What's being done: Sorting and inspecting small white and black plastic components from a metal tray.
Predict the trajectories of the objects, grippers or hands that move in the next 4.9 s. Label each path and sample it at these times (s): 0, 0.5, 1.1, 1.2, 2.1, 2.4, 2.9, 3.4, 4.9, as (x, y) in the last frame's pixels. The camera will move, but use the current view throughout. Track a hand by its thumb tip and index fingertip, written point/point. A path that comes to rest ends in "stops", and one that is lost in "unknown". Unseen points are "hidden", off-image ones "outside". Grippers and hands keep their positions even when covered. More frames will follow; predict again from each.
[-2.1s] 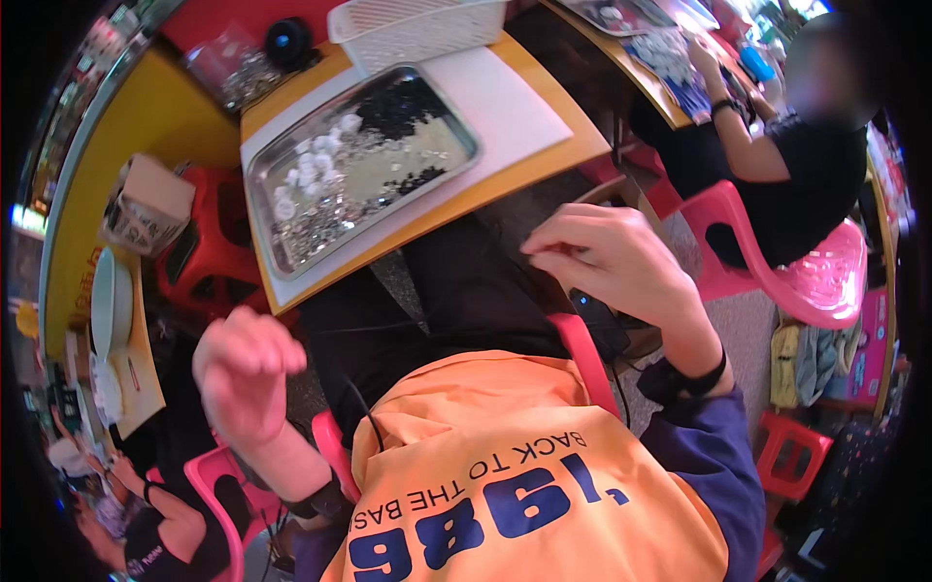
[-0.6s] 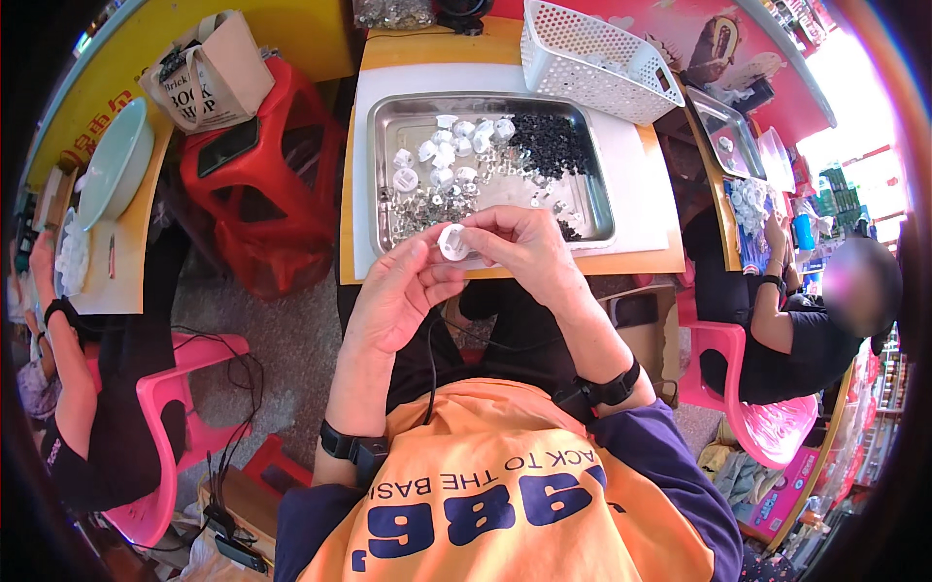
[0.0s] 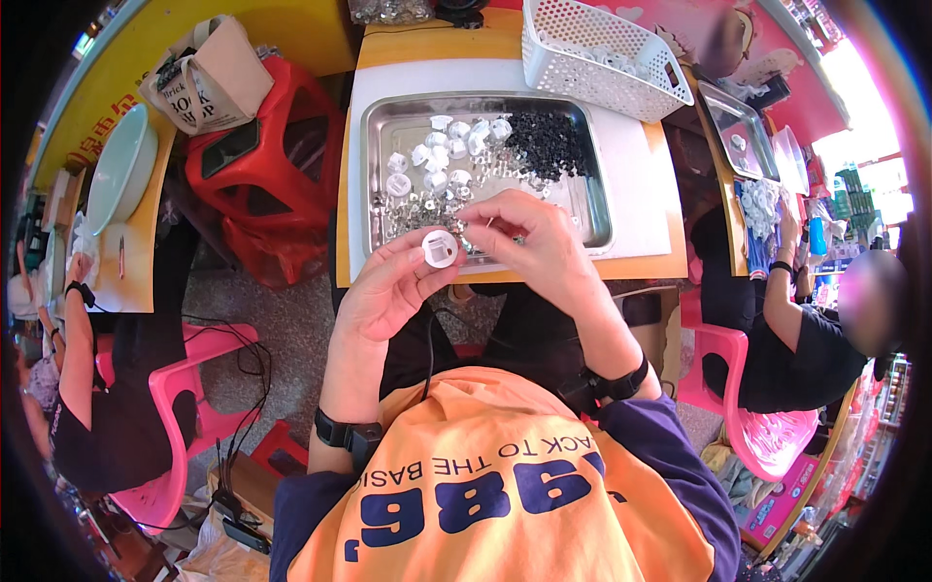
white round plastic housing: (440, 249) (458, 241) (437, 261) (427, 261) (415, 252) (470, 240) (488, 209) (488, 209) (486, 220)
small silver metal clip: hidden hidden hidden hidden (491, 184) (500, 195) (503, 197) (514, 192) (490, 219)
left hand: (419, 245)/(440, 229) (437, 242)/(449, 223) (417, 262)/(433, 240) (410, 262)/(426, 239) (389, 251)/(410, 233) (447, 234)/(466, 223) (470, 202)/(485, 194) (472, 202)/(485, 196) (463, 216)/(480, 199)
right hand: (470, 238)/(468, 218) (476, 267)/(472, 248) (564, 181)/(562, 178) (567, 176)/(565, 171) (505, 191)/(498, 186) (513, 188)/(507, 181) (514, 193)/(505, 188) (527, 187)/(513, 183) (505, 229)/(510, 215)

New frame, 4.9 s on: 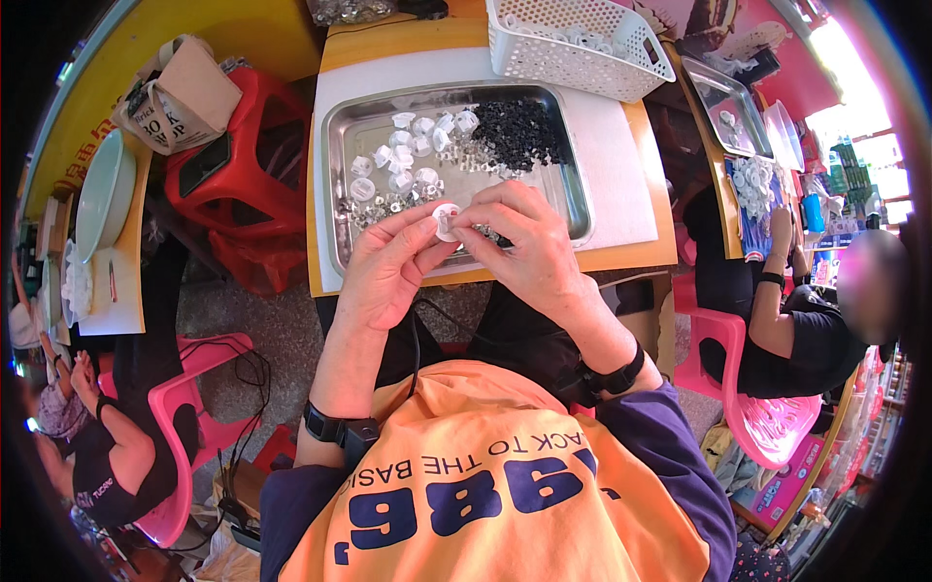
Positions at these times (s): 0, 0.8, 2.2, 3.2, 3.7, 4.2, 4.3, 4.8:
white round plastic housing: (447, 223) (443, 230) (425, 248) hidden hidden (445, 257) (449, 258) (461, 268)
small black plastic piece: hidden hidden hidden (512, 199) (508, 214) (510, 216) (506, 219) (462, 256)
left hand: (423, 220)/(442, 201) (433, 232)/(457, 215) (402, 241)/(426, 225) unknown
right hand: (467, 231)/(471, 216) (460, 259)/(450, 240) (538, 168)/(535, 165) (528, 197)/(512, 185) (523, 215)/(506, 204) (531, 211)/(518, 209) (526, 214)/(512, 211) (480, 256)/(477, 243)

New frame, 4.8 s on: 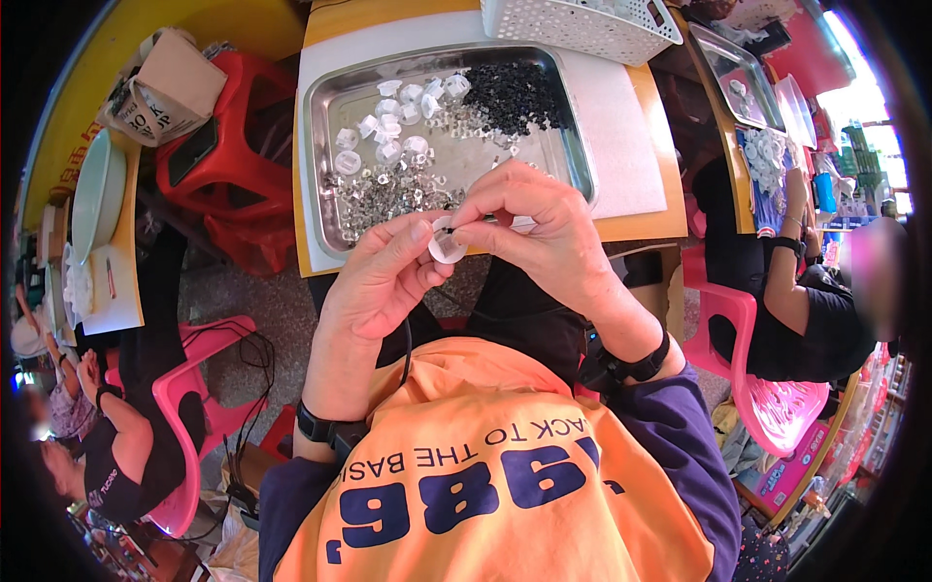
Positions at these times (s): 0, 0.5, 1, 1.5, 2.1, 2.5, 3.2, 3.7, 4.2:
white round plastic housing: (447, 243) (444, 251) (449, 256) (453, 273) (453, 241) (452, 238) (445, 244) (433, 239) (436, 227)
left hand: (413, 216)/(448, 212) (420, 221)/(440, 227) (431, 226)/(447, 238) (433, 244)/(450, 253) (440, 237)/(451, 223) (442, 240)/(448, 225) (440, 243)/(446, 235) (424, 239)/(428, 227) (414, 229)/(421, 202)
right hand: (467, 229)/(463, 215) (465, 239)/(463, 230) (468, 246)/(466, 235) (462, 260)/(466, 241) (457, 234)/(466, 230) (460, 235)/(467, 231) (450, 245)/(460, 239) (435, 239)/(445, 234) (441, 226)/(443, 213)

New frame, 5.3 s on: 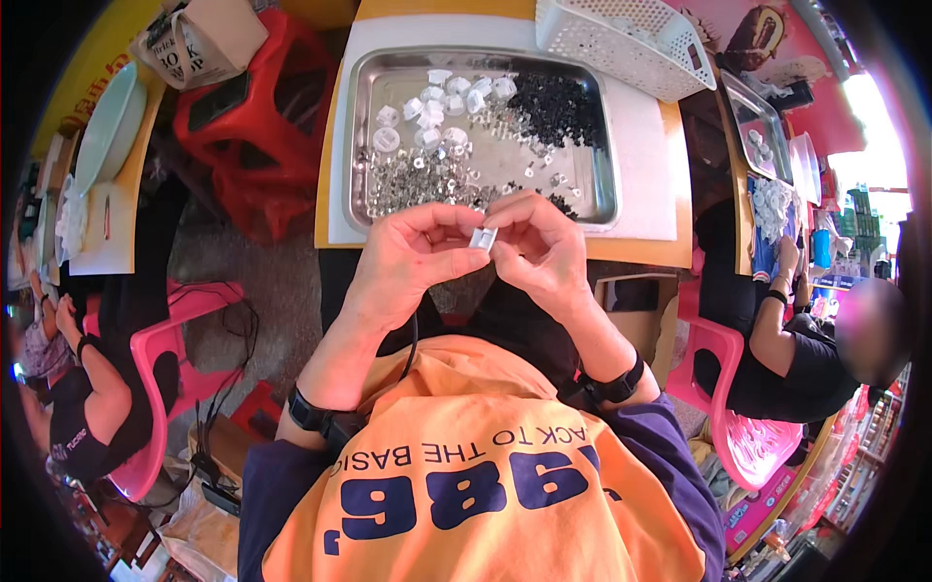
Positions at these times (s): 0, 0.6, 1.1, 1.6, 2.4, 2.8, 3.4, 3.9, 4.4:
white round plastic housing: (475, 102) (475, 102) (468, 107) (446, 236) (446, 240) (430, 234) (424, 234) (427, 216) (429, 208)
left hand: (474, 256)/(477, 219) (355, 201)/(372, 183) (392, 189)/(409, 174) (425, 210)/(452, 213) (427, 225)/(448, 212) (408, 226)/(428, 213) (400, 225)/(422, 214) (402, 207)/(427, 197) (406, 203)/(429, 192)
right hand: (494, 244)/(492, 222) (587, 37)/(585, 23) (472, 124)/(469, 92) (462, 252)/(439, 207) (464, 245)/(451, 204) (509, 149)/(507, 140) (490, 146)/(493, 140) (449, 218)/(447, 206) (455, 235)/(441, 213)

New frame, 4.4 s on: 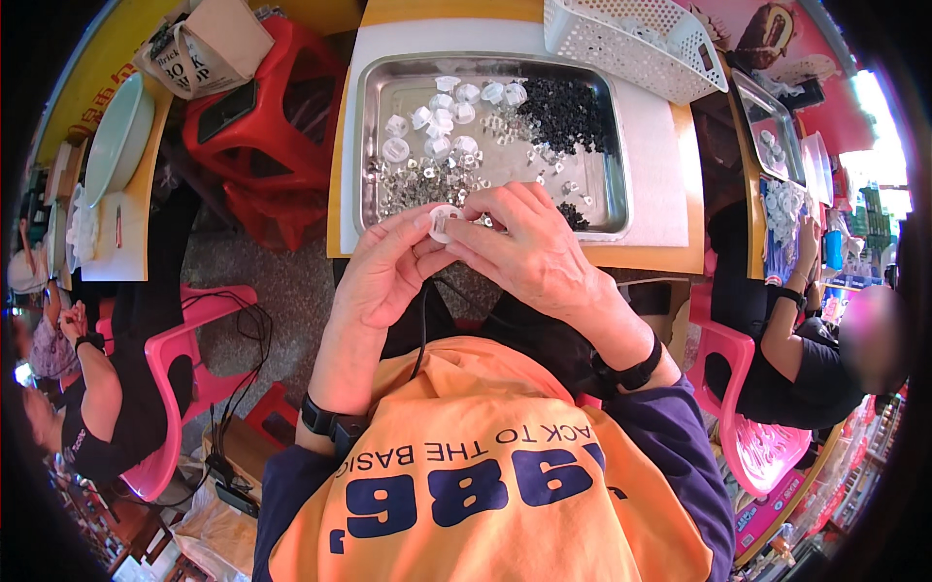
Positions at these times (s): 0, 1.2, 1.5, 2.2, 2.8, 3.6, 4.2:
white round plastic housing: (444, 223) (454, 237) (457, 238) (466, 241) (465, 240) (449, 239) (462, 229)
left hand: (421, 218)/(444, 206) (437, 232)/(456, 218) (448, 234)/(462, 221) (456, 235)/(473, 222) (456, 237)/(472, 225) (424, 233)/(448, 216) (435, 218)/(462, 208)
right hand: (470, 251)/(456, 229) (478, 260)/(472, 245) (479, 265)/(475, 252) (486, 271)/(479, 261) (481, 269)/(479, 261) (574, 157)/(573, 151) (592, 156)/(592, 145)

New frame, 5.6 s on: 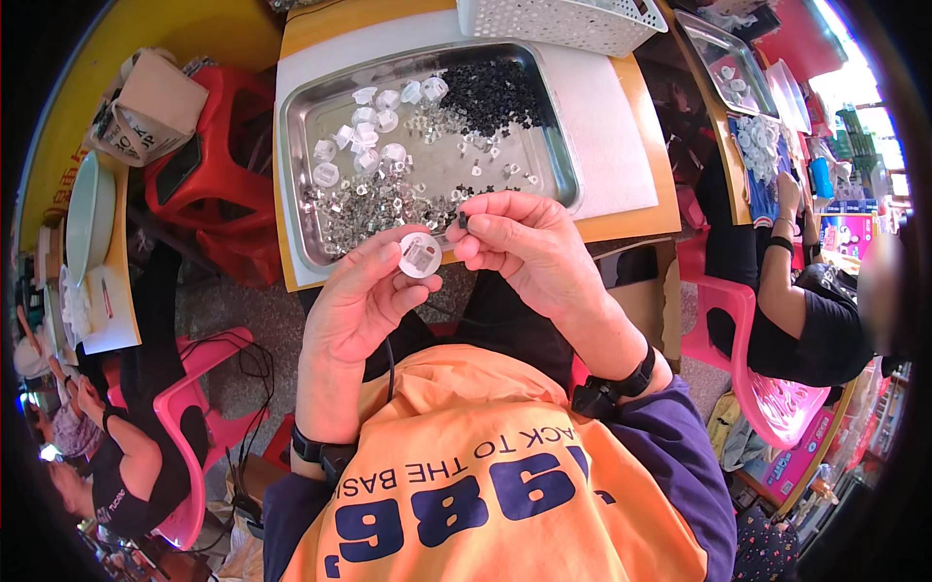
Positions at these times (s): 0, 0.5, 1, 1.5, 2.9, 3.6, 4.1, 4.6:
white round plastic housing: (419, 255) (421, 256) (415, 259) (420, 261) (429, 270) (432, 269) (437, 279) (446, 262)
small black plastic piece: (463, 220) (473, 203) (473, 200) (474, 208) (434, 261) (432, 257) hidden hidden
left hand: (387, 242)/(418, 225) (384, 244)/(419, 228) (383, 236)/(414, 232) (389, 242)/(417, 237) (400, 245)/(431, 245) (404, 242)/(431, 240) (415, 256)/(437, 253) (427, 258)/(438, 243)
right hand: (483, 215)/(463, 208) (495, 195)/(471, 197) (495, 191)/(478, 195) (493, 197)/(464, 188) (454, 259)/(448, 247) (453, 260)/(448, 247) (453, 268)/(448, 250) (449, 258)/(454, 245)

